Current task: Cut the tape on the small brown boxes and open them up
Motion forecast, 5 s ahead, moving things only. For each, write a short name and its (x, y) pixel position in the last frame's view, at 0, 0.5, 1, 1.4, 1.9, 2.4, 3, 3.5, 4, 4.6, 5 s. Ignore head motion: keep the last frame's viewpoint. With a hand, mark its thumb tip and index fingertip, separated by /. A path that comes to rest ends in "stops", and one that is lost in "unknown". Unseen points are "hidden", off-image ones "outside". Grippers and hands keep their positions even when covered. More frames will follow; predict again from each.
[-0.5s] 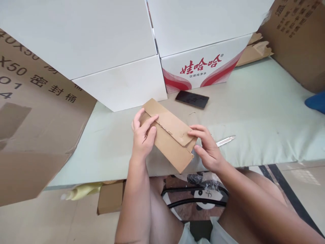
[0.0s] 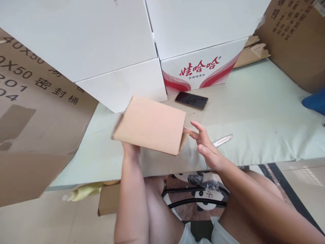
small brown cardboard box: (151, 126) (172, 132) (183, 130) (183, 129) (185, 129) (184, 130) stops
white utility knife: (222, 141) (222, 141) (222, 141) (234, 134) (258, 121) (242, 131) (221, 143) (218, 143) (217, 144) (219, 147) (219, 148)
right hand: (196, 146)/(188, 123) (189, 148)/(181, 151) (224, 131)/(215, 129) (213, 140)/(212, 142) (259, 118)/(267, 124) unknown

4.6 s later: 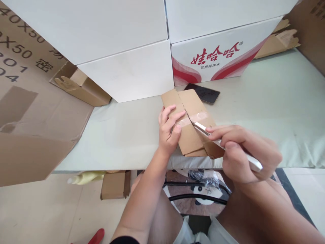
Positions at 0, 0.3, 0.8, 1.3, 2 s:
white utility knife: (226, 145) (228, 146) (235, 151) (300, 131) (232, 127)
right hand: (225, 141)/(218, 152) (227, 142)/(220, 153) (237, 148)/(232, 161) outside/(282, 138) (214, 123)/(213, 117)

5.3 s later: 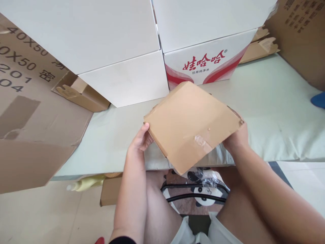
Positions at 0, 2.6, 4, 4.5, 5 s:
small brown cardboard box: (192, 126) (187, 141) (178, 105) (308, 87) outside
left hand: (149, 122)/(155, 121) (164, 130)/(148, 121) (145, 116)/(142, 117) (141, 122)/(141, 120) (147, 121)/(147, 119)
right hand: (222, 117)/(223, 111) (222, 112)/(218, 114) (206, 133)/(205, 138) (322, 165)/outside (277, 55)/(262, 63)

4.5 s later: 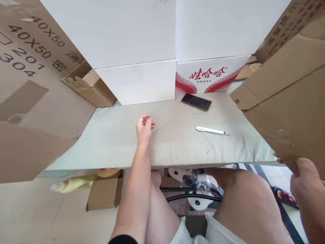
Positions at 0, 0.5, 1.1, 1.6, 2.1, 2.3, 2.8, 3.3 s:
small brown cardboard box: (287, 102) (287, 35) (250, 69) stops
small brown cardboard box: (90, 85) (90, 85) (90, 85) (90, 85) (89, 92) (95, 116) (165, 144) (179, 123)
left hand: (151, 119)/(150, 117) (156, 118)/(155, 117) (150, 123)/(148, 122) (132, 122)/(128, 123) (111, 127)/(108, 130) (86, 142)/(87, 144) (133, 112)/(141, 111) (151, 104)/(154, 111)
right hand: (300, 158)/(304, 148) (265, 76)/(253, 81) (215, 119)/(213, 115) (130, 112)/(126, 109) (88, 101)/(86, 99) (103, 113)/(103, 115) (202, 166)/(195, 174) (197, 130)/(199, 131)

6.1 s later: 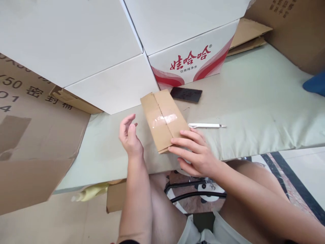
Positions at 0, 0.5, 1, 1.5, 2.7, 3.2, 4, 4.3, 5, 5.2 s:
small brown cardboard box: (165, 121) (166, 123) (170, 124) (167, 125) (168, 125) (169, 124) (173, 124) (172, 122) (170, 120) (167, 131)
white utility knife: (206, 125) (201, 125) (236, 119) (193, 136) (186, 148) (187, 155) (214, 127) (220, 136) stops
left hand: (134, 122)/(135, 117) (154, 128)/(157, 119) (162, 131)/(165, 120) (163, 132)/(166, 121) (162, 132)/(166, 122) (163, 132)/(167, 122) (163, 131)/(166, 121) (162, 131)/(166, 120) (134, 130)/(120, 118) (147, 135)/(135, 122)
right hand: (179, 157)/(165, 152) (203, 127)/(199, 121) (219, 116)/(234, 112) (187, 134)/(187, 134) (185, 145)/(182, 148) (183, 147)/(182, 153) (201, 126)/(198, 115) (191, 141)/(191, 123) (200, 129)/(191, 123) (195, 136)/(188, 133)

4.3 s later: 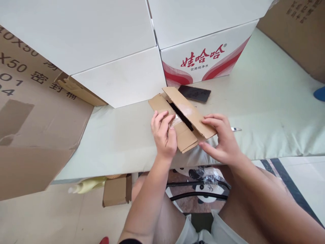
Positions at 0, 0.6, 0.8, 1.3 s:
small brown cardboard box: (182, 119) (183, 116) (177, 128) (180, 125)
left hand: (172, 126)/(175, 116) (143, 124)/(129, 111) (155, 130)/(144, 116) (159, 134)/(146, 116)
right hand: (201, 140)/(203, 121) (213, 127)/(205, 120) (206, 134)/(200, 130) (199, 129)/(208, 108)

